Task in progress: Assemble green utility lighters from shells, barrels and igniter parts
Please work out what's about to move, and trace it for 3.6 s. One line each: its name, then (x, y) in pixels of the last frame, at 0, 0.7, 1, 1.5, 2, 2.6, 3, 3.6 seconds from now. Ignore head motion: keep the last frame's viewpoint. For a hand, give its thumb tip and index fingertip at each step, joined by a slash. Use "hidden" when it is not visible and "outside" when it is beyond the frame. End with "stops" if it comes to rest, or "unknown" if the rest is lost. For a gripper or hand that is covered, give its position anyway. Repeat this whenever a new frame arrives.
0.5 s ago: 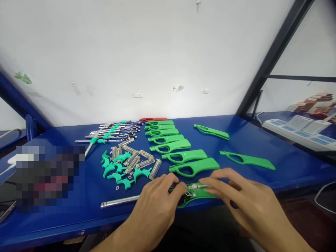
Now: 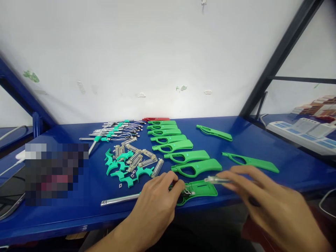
clear gas tank: (216, 180) (199, 191) (204, 186) (205, 185) (167, 161) (141, 145) (145, 145) (144, 146)
metal barrel with teal collar and wires: (131, 198) (132, 200) (146, 197) (146, 197) (146, 197) (146, 197) (146, 197) (148, 195)
small screwdriver: (253, 201) (233, 210) (238, 207) (238, 206) (225, 223) (260, 215) (247, 208) hidden
left hand: (169, 187)/(185, 190) (175, 192)/(190, 192) (163, 176)/(170, 179) (148, 165)/(152, 167) (184, 214)/(191, 200) (139, 144)/(139, 141) (145, 148)/(151, 146) (145, 196)/(160, 193)
right hand: (234, 186)/(219, 178) (211, 193)/(199, 184) (215, 191)/(203, 182) (217, 189)/(204, 179) (204, 213)/(199, 208) (228, 192)/(223, 192) (216, 195)/(211, 189) (211, 193)/(212, 196)

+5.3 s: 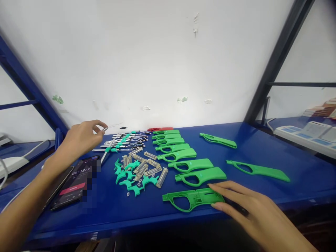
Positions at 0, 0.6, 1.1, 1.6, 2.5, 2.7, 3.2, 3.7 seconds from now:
metal barrel with teal collar and wires: (104, 130) (103, 158) (105, 164) (106, 162) (106, 162) (106, 162) (108, 159) (107, 159)
green lighter shell base half: (194, 199) (194, 199) (195, 198) (236, 163) (223, 153) stops
green lighter shell cover half: (258, 170) (258, 170) (258, 170) (258, 171) (258, 173) (250, 162) (224, 152) (224, 153)
left hand: (107, 130)/(106, 129) (115, 145)/(112, 140) (116, 149)/(112, 144) (120, 144)/(116, 140) (116, 145)/(110, 141) (117, 144)/(110, 141) (114, 146)/(109, 142) (115, 146)/(109, 143)
right hand: (216, 199)/(207, 187) (217, 201)/(207, 188) (218, 201)/(207, 185) (254, 175)/(246, 164) (273, 180)/(267, 174) (265, 169)/(259, 163) (233, 152)/(231, 151) (236, 155)/(233, 153)

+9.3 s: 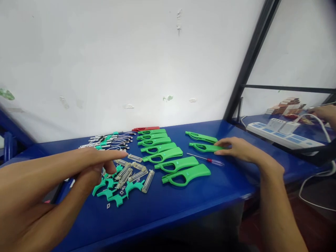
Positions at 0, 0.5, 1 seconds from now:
green lighter shell base half: (206, 149) (206, 143) (184, 212)
green lighter shell cover half: (207, 147) (206, 141) (188, 207)
right hand: (214, 152)/(214, 148) (218, 151)/(215, 146) (199, 213)/(193, 199)

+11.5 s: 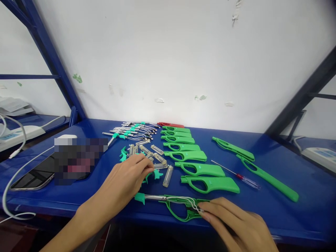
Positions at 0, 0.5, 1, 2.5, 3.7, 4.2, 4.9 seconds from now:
metal barrel with teal collar and wires: (143, 198) (122, 194) (123, 194) (125, 193) (129, 191) (129, 190) (126, 190)
teal plastic trigger: (152, 174) (180, 208) (183, 206) (186, 210) (185, 204) stops
left hand: (149, 167)/(150, 172) (161, 202)/(178, 205) (162, 202)/(180, 202) (172, 199)/(183, 205) (174, 197)/(180, 203) (175, 194)/(180, 202) (168, 194)/(181, 201)

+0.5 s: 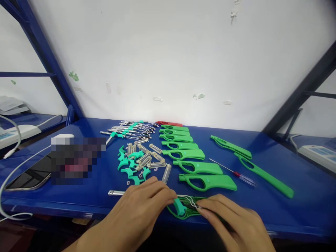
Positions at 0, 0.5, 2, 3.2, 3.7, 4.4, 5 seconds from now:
metal barrel with teal collar and wires: (120, 193) (121, 193) (123, 192) (127, 189) stops
left hand: (160, 201)/(176, 203) (160, 200)/(178, 200) (170, 198)/(181, 203) (172, 195)/(178, 201) (173, 193)/(178, 200) (166, 192)/(180, 199) (161, 199)/(178, 206)

